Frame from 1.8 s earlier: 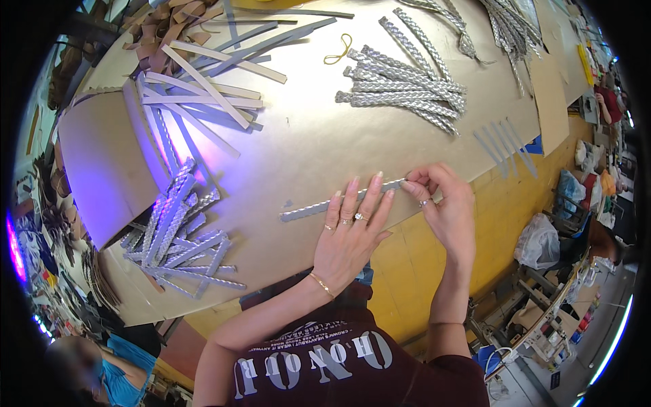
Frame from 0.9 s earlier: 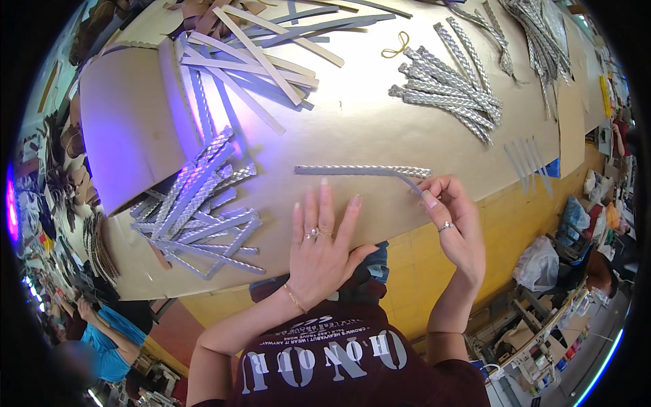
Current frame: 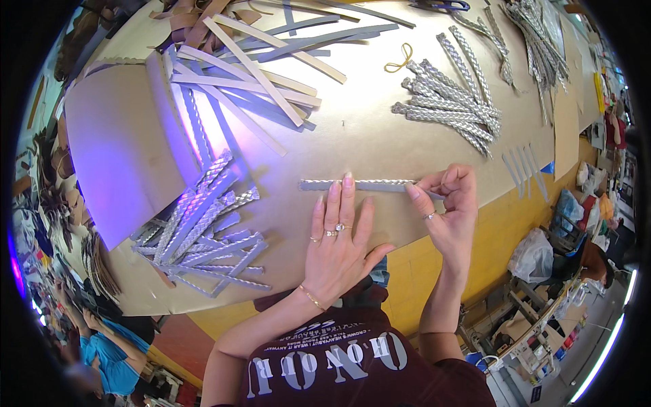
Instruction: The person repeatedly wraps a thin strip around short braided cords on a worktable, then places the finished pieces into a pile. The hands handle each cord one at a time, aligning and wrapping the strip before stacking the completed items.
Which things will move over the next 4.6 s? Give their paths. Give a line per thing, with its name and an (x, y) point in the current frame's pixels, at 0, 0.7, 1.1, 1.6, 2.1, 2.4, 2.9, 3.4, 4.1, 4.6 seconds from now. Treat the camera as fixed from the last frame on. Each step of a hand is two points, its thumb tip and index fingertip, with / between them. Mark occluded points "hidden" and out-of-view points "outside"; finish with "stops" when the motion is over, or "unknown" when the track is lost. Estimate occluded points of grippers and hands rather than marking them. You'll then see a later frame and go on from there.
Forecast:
thin gray strip: (364, 187) (358, 188) (357, 188) (365, 186) (362, 189) (360, 190) (360, 187) (361, 187) (359, 185) (360, 174)
left hand: (389, 246)/(364, 198) (390, 238)/(353, 186) (397, 234)/(374, 185) (398, 230)/(381, 185) (395, 235)/(377, 186) (395, 235)/(381, 184) (401, 238)/(398, 187) (403, 236)/(405, 188) (399, 229)/(402, 185) (344, 212)/(305, 163)
right hand: (413, 186)/(441, 177) (408, 185)/(434, 184) (402, 185)/(428, 187) (420, 188)/(446, 177) (420, 191)/(451, 185) (421, 194)/(455, 191) (421, 192)/(452, 188) (428, 190)/(455, 184) (424, 214)/(417, 185) (421, 207)/(423, 177)

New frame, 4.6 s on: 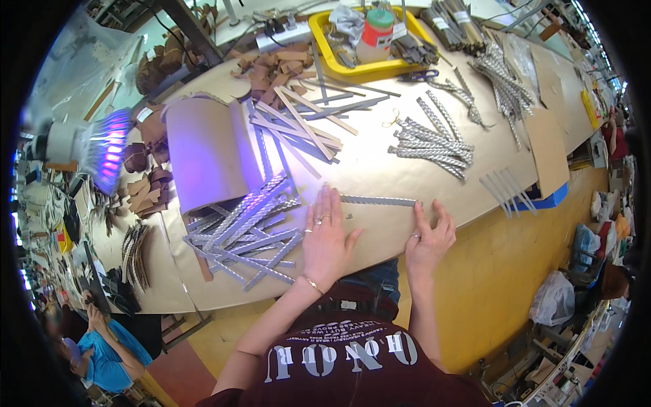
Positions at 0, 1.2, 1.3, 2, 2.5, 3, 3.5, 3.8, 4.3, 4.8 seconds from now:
silver braided cord: (370, 198) (267, 198) (265, 199) hidden hidden hidden hidden hidden hidden hidden
thin gray strip: (370, 201) (267, 200) (264, 201) hidden hidden hidden hidden hidden hidden hidden
silver braided cord: hidden hidden hidden (425, 156) (407, 146) (387, 181) (380, 204) stops
thin gray strip: (496, 196) (496, 196) (496, 196) (496, 196) (496, 196) (496, 196) (493, 197) (494, 199) (426, 224) (382, 234)
left hand: (359, 229)/(332, 190) (338, 310)/(355, 292) (336, 305)/(353, 289) (353, 263)/(361, 247) (389, 241)/(396, 220) (372, 237)/(378, 213) (364, 239)/(356, 197) (379, 253)/(375, 209) (387, 256)/(384, 218) (356, 230)/(359, 232)
right hand: (420, 229)/(418, 203) (290, 201)/(294, 188) (308, 196)/(312, 184) (424, 156)/(425, 146) (409, 142)/(399, 127) (374, 191)/(373, 172) (490, 197)/(495, 197) (492, 195)/(496, 205) (435, 230)/(443, 233) (397, 234)/(409, 237)

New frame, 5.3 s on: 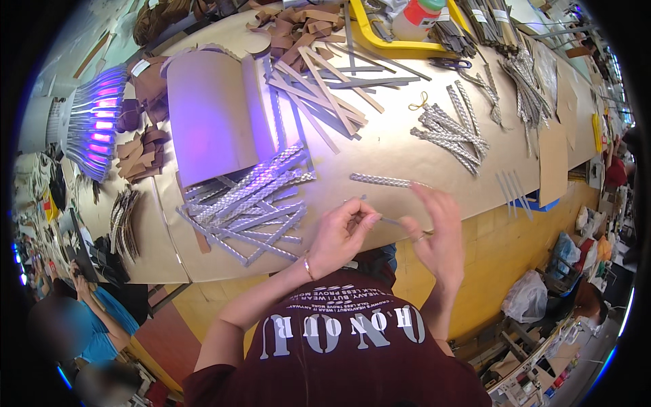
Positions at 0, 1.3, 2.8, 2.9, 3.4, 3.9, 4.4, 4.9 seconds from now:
thin gray strip: (390, 220) (391, 186) stops
left hand: (375, 216)/(372, 219) (362, 216)/(349, 180) (368, 222)/(365, 179) (374, 221)/(370, 178) unknown
right hand: (406, 206)/(413, 195) (365, 178)/(373, 184) (378, 180)/(385, 185) (377, 180)/(384, 186) (394, 186)/(401, 194) (393, 184)/(401, 191) (408, 188)/(412, 196) (408, 187)/(411, 194)

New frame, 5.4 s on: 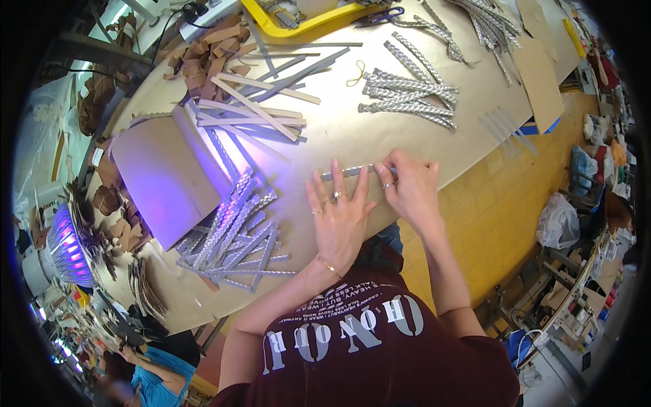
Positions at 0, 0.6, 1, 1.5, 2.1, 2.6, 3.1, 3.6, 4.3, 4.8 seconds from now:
silver braided cord: (364, 168) (338, 182) stops
thin gray strip: (364, 171) (338, 185) stops
left hand: (368, 202)/(365, 167) (365, 215)/(341, 175) (366, 215)/(339, 177) (365, 216)/(356, 175) (373, 213)/(363, 173) (373, 213)/(366, 174) (372, 212)/(366, 172) (372, 214)/(366, 174) (372, 209)/(370, 173) (366, 207)/(369, 173)
right hand: (380, 167)/(387, 169) (352, 179)/(362, 181) (377, 176)/(386, 180) (377, 177)/(386, 182) (385, 176)/(392, 180) (386, 175)/(392, 182) (384, 184)/(391, 188) (388, 172)/(393, 177) (386, 174)/(391, 178) (387, 172)/(405, 168)

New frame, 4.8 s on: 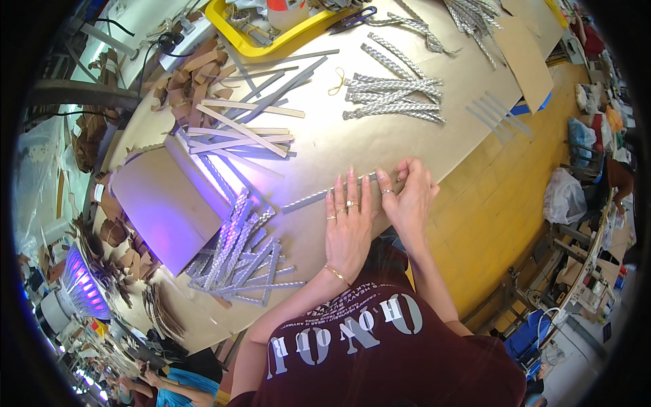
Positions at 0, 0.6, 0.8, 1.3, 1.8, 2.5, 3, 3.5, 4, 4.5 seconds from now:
silver braided cord: (334, 188) (338, 179) (346, 174) (346, 184) (332, 188) (332, 184) (360, 201) (356, 211) (350, 218) (212, 261)
thin gray strip: (334, 191) (338, 182) (346, 178) (348, 184) (334, 188) (334, 184) (361, 200) (357, 211) (352, 218) (213, 262)
left hand: (364, 211)/(363, 177) (335, 208)/(297, 180) (340, 197)/(313, 169) (347, 192)/(344, 179) (332, 197)/(324, 173) (336, 194)/(337, 181) (361, 220)/(361, 218) (355, 223)/(359, 191) (350, 266)/(365, 248) (201, 284)/(197, 270)
right hand: (381, 174)/(398, 168) (386, 164)/(396, 152) (389, 162)/(398, 147) (407, 158)/(405, 155) (338, 161)/(327, 158) (335, 154)/(332, 160) (338, 177)/(348, 200) (345, 143)/(352, 168) (313, 167)/(324, 190) (361, 127)/(364, 117)

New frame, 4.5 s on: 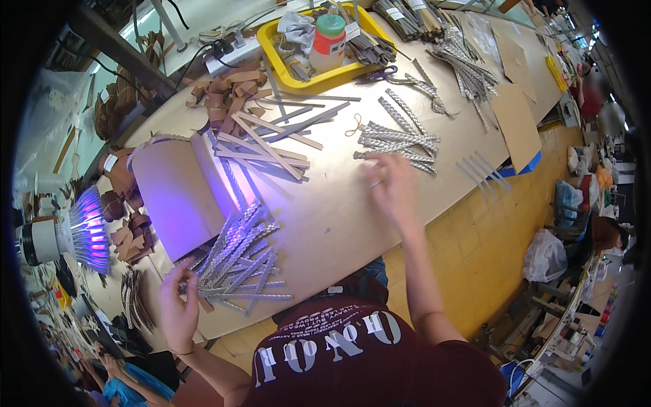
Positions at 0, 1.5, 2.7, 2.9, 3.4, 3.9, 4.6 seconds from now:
thin gray strip: (471, 178) (359, 217) (348, 229) (370, 206) (427, 200) (412, 206) (393, 222)
silver braided cord: hidden hidden hidden hidden (397, 144) (379, 130) (350, 198)
left hand: (192, 278)/(191, 264) (336, 245)/(338, 230) (340, 235)/(342, 226) (357, 205)/(355, 195) (377, 148)/(363, 150) (363, 155)/(356, 148) (317, 224)/(308, 207)
right hand: (367, 168)/(371, 160) (363, 220)/(368, 221) (353, 228)/(355, 221) (376, 206)/(376, 202) (425, 194)/(424, 197) (407, 200)/(410, 206) (389, 222)/(391, 221)

